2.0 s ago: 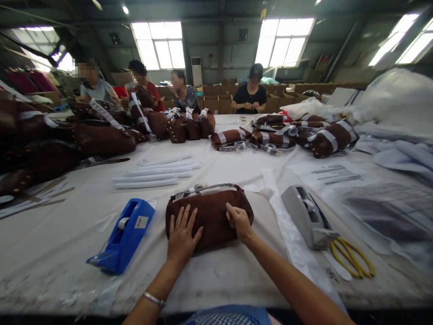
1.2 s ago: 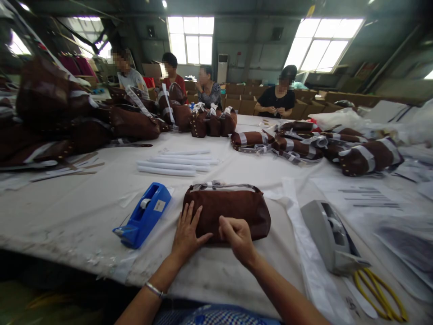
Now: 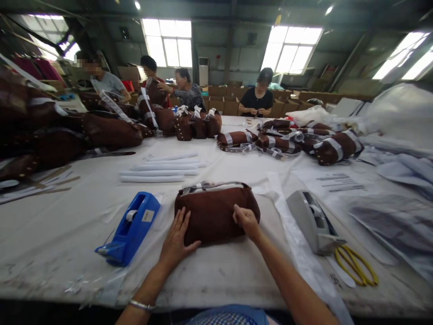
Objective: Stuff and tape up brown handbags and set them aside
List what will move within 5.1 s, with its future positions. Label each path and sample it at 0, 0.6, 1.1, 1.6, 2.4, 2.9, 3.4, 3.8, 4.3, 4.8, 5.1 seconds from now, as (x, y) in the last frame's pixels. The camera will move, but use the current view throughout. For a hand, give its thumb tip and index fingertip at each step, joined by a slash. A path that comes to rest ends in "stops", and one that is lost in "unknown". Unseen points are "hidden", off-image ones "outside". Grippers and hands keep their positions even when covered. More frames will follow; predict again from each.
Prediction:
brown leather handbag: (216, 213) (220, 209) (218, 210) (225, 204) (229, 222) stops
left hand: (197, 237)/(190, 212) (201, 243)/(224, 222) (206, 246)/(221, 222) (212, 238)/(214, 218) (208, 248)/(220, 231) (221, 246)/(225, 237) (234, 242)/(235, 223) (233, 241)/(234, 222) (224, 234)/(233, 221) (212, 221)/(211, 204) (231, 214)/(237, 197)
right hand: (235, 207)/(238, 227) (251, 222)/(247, 225) (262, 214)/(250, 214) (237, 216)/(235, 205) (227, 251)/(215, 238) (242, 255)/(238, 233) (237, 230)/(242, 206) (238, 221)/(240, 203) (235, 220)/(232, 205) (235, 224)/(230, 208) (240, 223)/(234, 210)

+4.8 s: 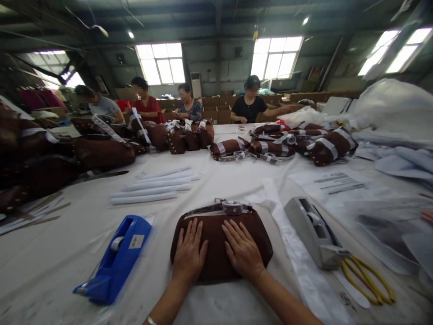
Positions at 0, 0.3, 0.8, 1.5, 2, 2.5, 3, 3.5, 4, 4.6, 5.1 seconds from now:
brown leather handbag: (221, 242) (221, 242) (221, 242) (221, 242) (217, 241) (220, 220) (222, 236) stops
left hand: (204, 239)/(201, 221) (220, 232)/(224, 213) (224, 260)/(230, 242) (226, 268)/(232, 250) (218, 269)/(224, 247) unknown
right hand: (228, 241)/(221, 224) (233, 240)/(224, 227) (238, 253)/(227, 246) (260, 252)/(256, 245) (251, 264)/(245, 249) (204, 248)/(195, 237) (204, 267)/(194, 260) (253, 261)/(233, 246) (241, 273)/(232, 250) (244, 247)/(233, 236) (169, 196)/(166, 191)

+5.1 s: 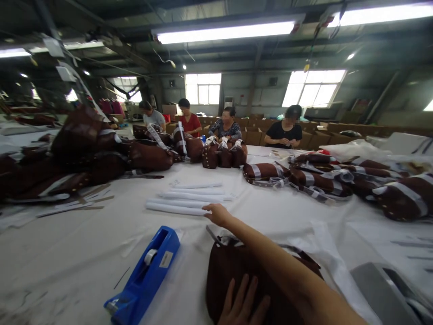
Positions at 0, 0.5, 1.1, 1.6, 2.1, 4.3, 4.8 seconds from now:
white foam roll: (179, 205) (177, 201) outside outside outside hidden hidden
left hand: (270, 324)/(270, 298) (264, 304)/(268, 294) (242, 323)/(277, 315) outside/(277, 314) outside/(279, 315) (295, 324)/(298, 319) outside/(299, 324)
right hand: (204, 215)/(202, 209) (205, 211)/(203, 204) outside outside outside unknown

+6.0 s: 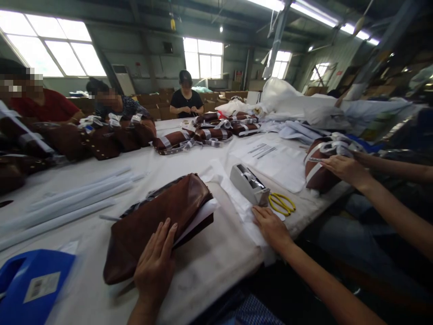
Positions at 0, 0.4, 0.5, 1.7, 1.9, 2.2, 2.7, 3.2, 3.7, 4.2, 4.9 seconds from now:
brown leather handbag: (160, 227) (157, 228) (157, 229) (143, 216) (151, 217) (161, 222) (171, 226) (170, 226) (169, 227) (169, 229) (174, 226)
white foam roll: (196, 222) (195, 220) (195, 220) (163, 207) (178, 211) (197, 223) (177, 252) stops
translucent white wrapping strip: (247, 215) (247, 214) (247, 214) (209, 247) (207, 248) (205, 255) (191, 213) (182, 189) (184, 184) (183, 200) (199, 210)
left hand: (164, 247)/(174, 225) (163, 248)/(172, 226) (162, 248)/(171, 226) (148, 234)/(137, 215) (154, 237)/(154, 216) (164, 245)/(179, 226) (183, 245)/(194, 231) (183, 244)/(193, 229) (184, 246)/(193, 230) (182, 245)/(194, 230) (190, 244)/(198, 229)
right hand: (256, 218)/(250, 210) (252, 211)/(250, 213) (252, 210)/(250, 213) (183, 230)/(187, 209) (184, 216)/(181, 212) (219, 199)/(215, 197) (191, 189)/(182, 196) (183, 191)/(185, 195) (189, 190)/(186, 189) (197, 198)/(192, 202) (213, 234)/(204, 235)

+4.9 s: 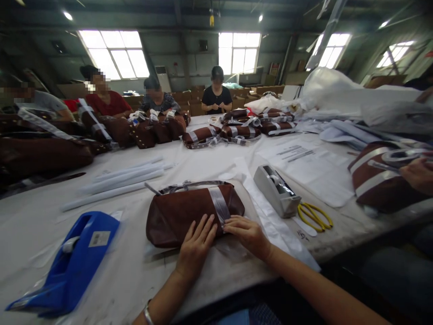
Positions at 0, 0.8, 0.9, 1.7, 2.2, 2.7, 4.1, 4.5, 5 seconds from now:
left hand: (208, 235)/(217, 224) (213, 236)/(227, 224) (213, 235)/(226, 224) (213, 235)/(226, 225) (217, 235)/(227, 225) (217, 235)/(226, 226) (212, 236)/(222, 227) stops
right hand: (231, 231)/(222, 230) (231, 259)/(231, 242) (231, 256)/(229, 252) (241, 273)/(238, 276) (229, 259)/(219, 255) (227, 258)/(220, 259) (227, 224)/(222, 223) (229, 223)/(223, 223) (225, 218)/(222, 220)

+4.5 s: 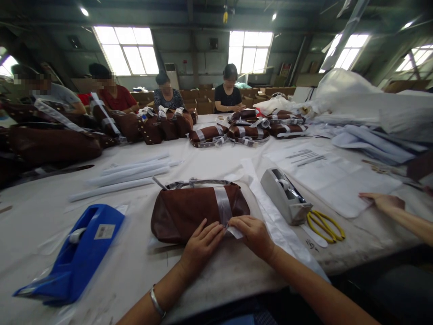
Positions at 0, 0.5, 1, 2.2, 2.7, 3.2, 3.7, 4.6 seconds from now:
brown leather handbag: (200, 213) (199, 212) (199, 214) (199, 212) (195, 213) (195, 214) (193, 214) (191, 213)
piece of clear tape: hidden hidden hidden hidden hidden (309, 211) (318, 233) hidden
left hand: (216, 240)/(226, 231) (216, 239)/(225, 231) (215, 241)/(225, 229) (214, 242)/(226, 223) (213, 240)/(227, 221) (215, 239)/(227, 221) (214, 239)/(227, 218) (211, 238)/(222, 214)
right hand: (235, 226)/(229, 225) (231, 221)/(228, 223) (229, 219)/(227, 219) (254, 203)/(254, 196) (296, 193)/(294, 198) (319, 218)/(314, 217) (330, 244)/(315, 236) unknown

